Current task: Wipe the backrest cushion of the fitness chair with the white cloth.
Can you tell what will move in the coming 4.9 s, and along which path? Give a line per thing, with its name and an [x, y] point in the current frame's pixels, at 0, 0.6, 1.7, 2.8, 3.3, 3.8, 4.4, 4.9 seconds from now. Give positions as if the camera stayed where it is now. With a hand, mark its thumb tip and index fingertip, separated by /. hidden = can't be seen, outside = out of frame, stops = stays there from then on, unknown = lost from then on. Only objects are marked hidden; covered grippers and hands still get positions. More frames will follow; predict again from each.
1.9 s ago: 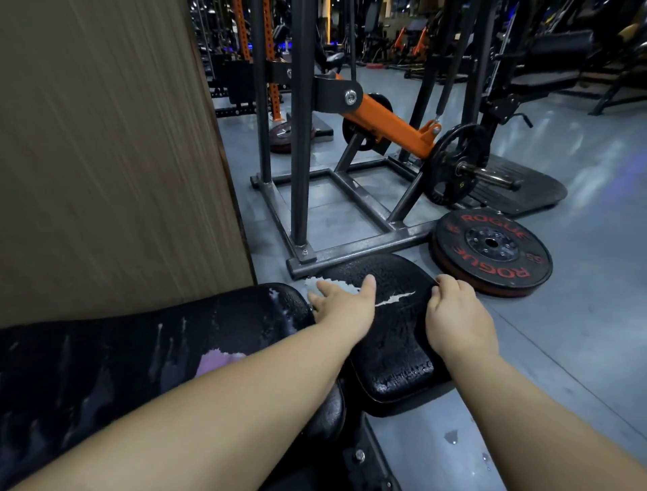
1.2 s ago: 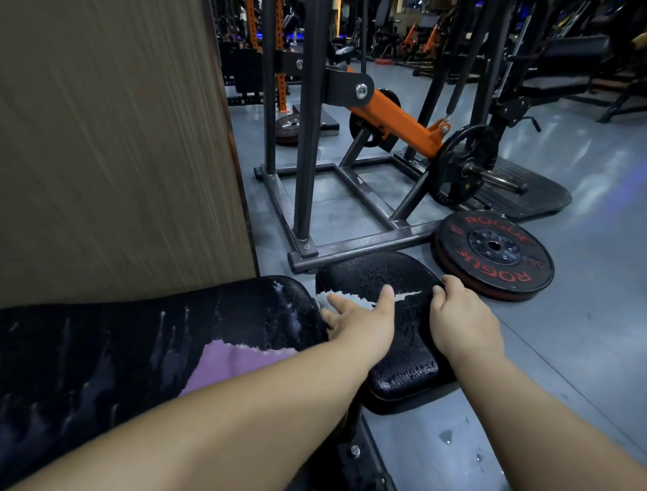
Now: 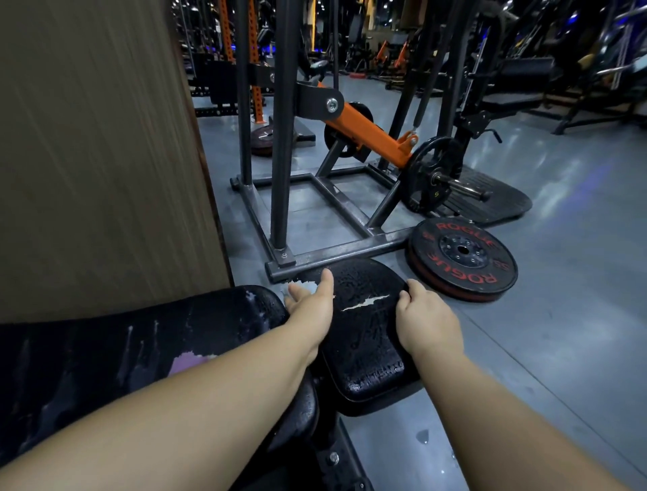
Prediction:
white cloth: [303, 289] [310, 300] [301, 286] [325, 323] [350, 364] [373, 322] [390, 308] [405, 328]
left hand: [325, 269]/[289, 280] [334, 272]/[296, 295] [321, 261]/[293, 285] [354, 312]/[315, 308] [413, 376]/[338, 336] [433, 338]/[392, 307] [377, 321]/[346, 288] [374, 369]/[360, 299]
right hand: [408, 289]/[408, 285] [410, 289]/[409, 287] [409, 288]/[408, 287] [409, 288]/[409, 288] [410, 288]/[408, 290] [422, 284]/[418, 278] [360, 329]/[350, 291] [378, 341]/[377, 315]

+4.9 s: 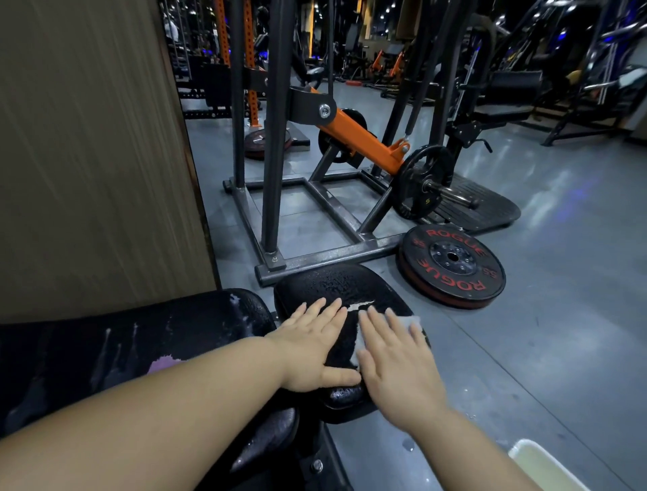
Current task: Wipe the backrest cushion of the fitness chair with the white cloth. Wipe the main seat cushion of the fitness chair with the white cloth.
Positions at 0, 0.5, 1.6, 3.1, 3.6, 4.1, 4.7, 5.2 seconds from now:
white cloth: [389, 334] [384, 327] [347, 286] [358, 285] [385, 350] [376, 305] [375, 301] [369, 341]
left hand: [357, 376]/[345, 304] [347, 399]/[337, 305] [351, 392]/[317, 308] [351, 389]/[318, 309] [352, 391]/[319, 310] [351, 391]/[319, 310] [353, 389]/[319, 309] [284, 375]/[290, 317]
right hand: [362, 347]/[362, 321] [385, 315]/[386, 289] [325, 292]/[324, 267] [355, 278]/[363, 260] [385, 350]/[390, 315] [374, 301]/[382, 278] [349, 302]/[351, 277] [334, 357]/[342, 312]

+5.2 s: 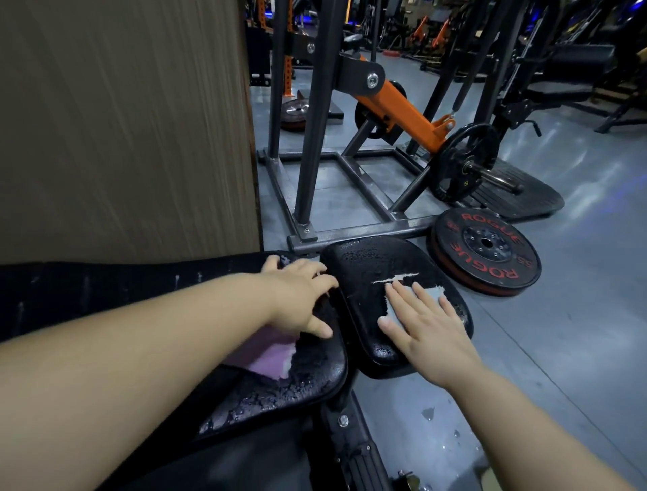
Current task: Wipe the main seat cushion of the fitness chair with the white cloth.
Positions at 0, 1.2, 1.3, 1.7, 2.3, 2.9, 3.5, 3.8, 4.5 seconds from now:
white cloth: [416, 308] [456, 292] [457, 290] [358, 324] [330, 320] [331, 350] [321, 308] [325, 339] [287, 256]
purple cloth: [265, 352] [411, 296] [409, 299] [400, 297] stops
left hand: [335, 330]/[338, 279] [409, 273]/[406, 261] [401, 275]/[397, 247] [296, 378]/[275, 312] [278, 398]/[266, 329] [276, 399]/[266, 330] [276, 392]/[270, 325] [279, 391]/[273, 324] [270, 363]/[274, 312]
right hand: [384, 317]/[389, 280] [470, 281]/[463, 293] [470, 269]/[461, 280] [328, 330]/[320, 312] [301, 325]/[309, 290] [299, 356]/[311, 312] [297, 314]/[305, 280] [284, 359]/[310, 310] [282, 259]/[287, 243]

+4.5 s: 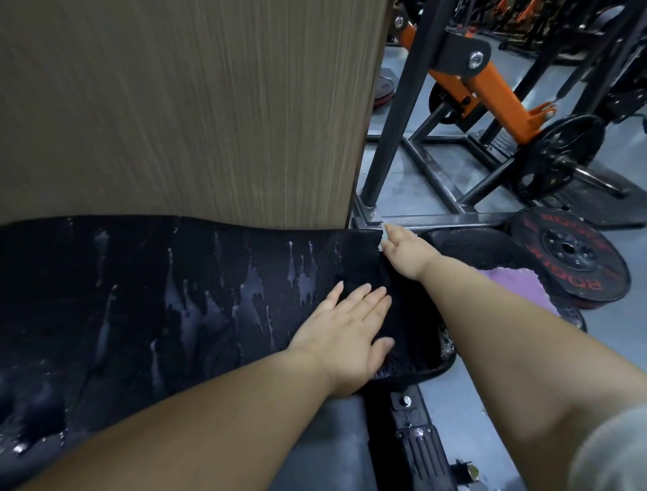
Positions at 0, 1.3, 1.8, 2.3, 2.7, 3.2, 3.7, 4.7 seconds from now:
white cloth: [387, 237] [404, 268] [404, 283] [393, 248] [419, 325] [384, 338] [390, 308] [386, 282]
left hand: [389, 334]/[389, 288] [389, 333]/[387, 286] [391, 332]/[387, 285] [389, 331]/[386, 286] [390, 326]/[385, 287] [379, 302]/[376, 265] [413, 317]/[411, 278] [412, 289]/[410, 257]
right hand: [384, 239]/[386, 224] [399, 280]/[407, 251] [402, 295]/[405, 260] [390, 258]/[394, 233] [417, 334]/[424, 291] [393, 314]/[373, 281] [447, 309]/[432, 294] [449, 307]/[433, 291]

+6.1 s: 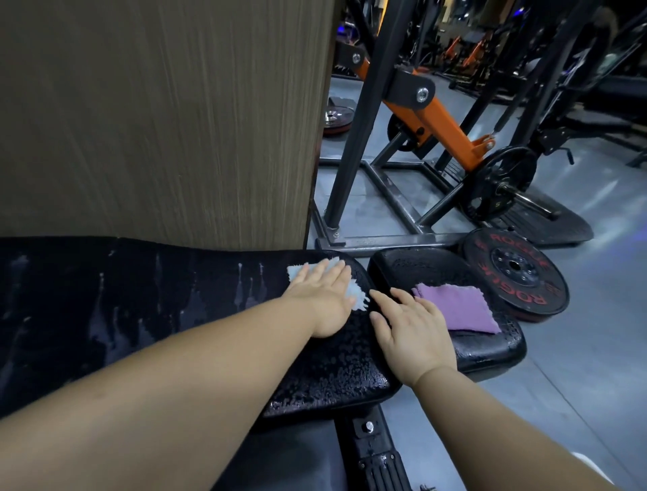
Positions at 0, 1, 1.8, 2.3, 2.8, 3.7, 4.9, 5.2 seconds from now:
white cloth: [328, 283] [325, 313] [308, 254] [305, 325] [303, 369] [282, 259] [275, 376] [271, 322]
left hand: [351, 291]/[347, 261] [351, 325]/[351, 289] [321, 251]/[315, 232] [331, 337]/[329, 297] [330, 385]/[332, 334] [300, 260]/[299, 239] [301, 389]/[303, 339] [295, 328]/[296, 292]
right hand: [379, 312]/[371, 287] [371, 311]/[368, 283] [363, 311]/[357, 287] [364, 309]/[357, 285] [366, 309]/[358, 285] [364, 309]/[355, 283] [331, 326]/[338, 296] [315, 341]/[312, 301]

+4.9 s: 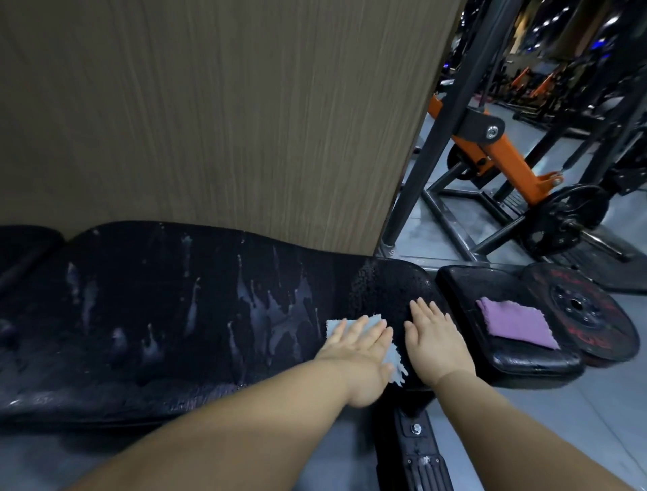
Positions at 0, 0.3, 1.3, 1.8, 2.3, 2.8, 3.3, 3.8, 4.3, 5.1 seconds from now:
white cloth: [366, 346] [360, 308] [349, 260] [349, 323] [336, 350] [324, 285] [323, 251] [323, 286] [308, 357] [303, 264]
left hand: [389, 358]/[388, 323] [381, 314]/[380, 288] [367, 261]/[361, 246] [375, 337]/[372, 305] [360, 362]/[361, 326] [346, 289]/[342, 269] [340, 249]/[334, 238] [348, 296]/[343, 272] [333, 373]/[337, 335] [322, 265]/[319, 250]
right hand: [408, 318]/[413, 296] [401, 323]/[392, 297] [403, 323]/[395, 308] [404, 323]/[393, 301] [401, 321]/[394, 295] [394, 316]/[392, 295] [395, 318]/[392, 303] [399, 320]/[393, 302] [402, 319]/[395, 299] [403, 321]/[396, 304]

